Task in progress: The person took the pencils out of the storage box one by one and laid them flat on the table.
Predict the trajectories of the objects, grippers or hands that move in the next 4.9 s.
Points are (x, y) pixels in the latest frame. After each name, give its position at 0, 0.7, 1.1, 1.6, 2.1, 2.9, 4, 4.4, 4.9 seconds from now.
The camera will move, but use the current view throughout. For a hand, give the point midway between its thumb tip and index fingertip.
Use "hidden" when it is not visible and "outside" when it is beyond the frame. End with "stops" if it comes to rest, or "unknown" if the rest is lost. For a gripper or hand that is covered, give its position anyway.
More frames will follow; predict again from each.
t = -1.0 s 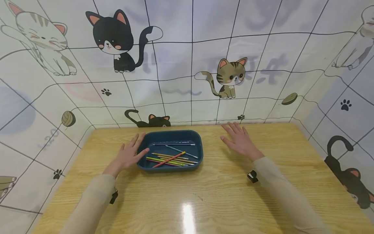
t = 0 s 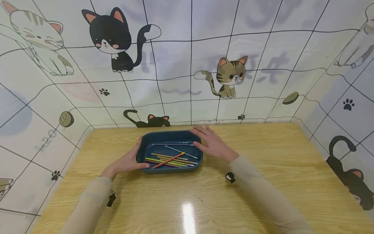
red pencil: (168, 161) (168, 161) (168, 161) (167, 160) (170, 157) (170, 151) (194, 139) (207, 136) (217, 131)
right hand: (194, 137) (175, 151) (171, 158) (170, 160) (171, 158) (173, 152) (199, 141) (211, 138) (222, 133)

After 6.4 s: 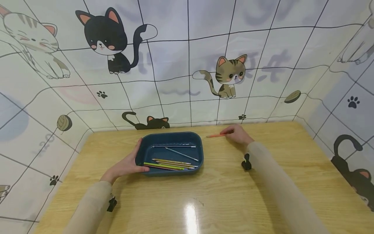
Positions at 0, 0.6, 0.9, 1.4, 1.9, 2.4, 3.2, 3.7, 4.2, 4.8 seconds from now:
right hand: (226, 135) (227, 132) (227, 130) (213, 133) (199, 136) (190, 140) (180, 146) (176, 150) stops

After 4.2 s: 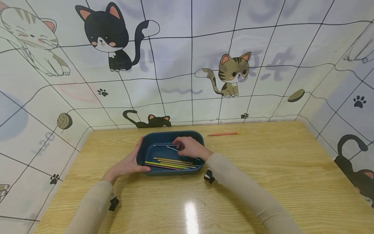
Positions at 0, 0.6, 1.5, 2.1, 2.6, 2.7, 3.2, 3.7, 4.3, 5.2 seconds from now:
light blue pencil: (177, 150) (179, 151) (176, 146) (175, 144) (180, 143) (181, 142) (195, 140) (214, 140) (222, 139) (221, 138)
right hand: (178, 149) (180, 149) (177, 147) (176, 146) (181, 144) (182, 144) (196, 142) (213, 141) (222, 140) (222, 140)

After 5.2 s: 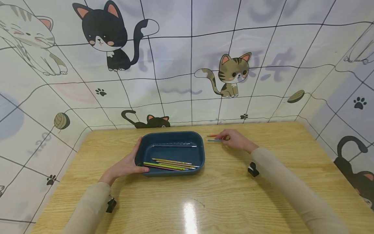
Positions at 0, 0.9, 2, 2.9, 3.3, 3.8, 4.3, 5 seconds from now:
right hand: (222, 141) (219, 142) (214, 139) (198, 141) (190, 144) (181, 147) (175, 153) (172, 159)

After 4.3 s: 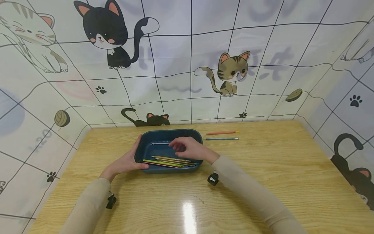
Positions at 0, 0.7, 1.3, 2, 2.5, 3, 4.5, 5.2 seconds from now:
yellow pencil: (171, 159) (171, 159) (171, 158) (171, 156) (171, 154) (173, 148) (219, 140) (222, 140)
right hand: (175, 150) (172, 156) (171, 158) (171, 157) (171, 155) (175, 150) (222, 141) (229, 142)

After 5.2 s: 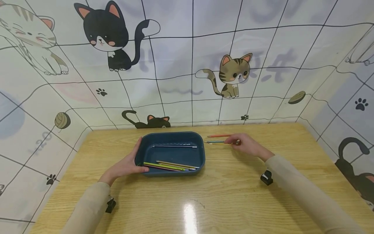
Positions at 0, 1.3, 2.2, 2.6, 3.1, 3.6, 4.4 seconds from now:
yellow pencil: (224, 144) (223, 148) (222, 149) (218, 151) stops
right hand: (231, 145) (228, 147) (228, 147) (226, 146) (219, 142) (212, 141) (191, 148)

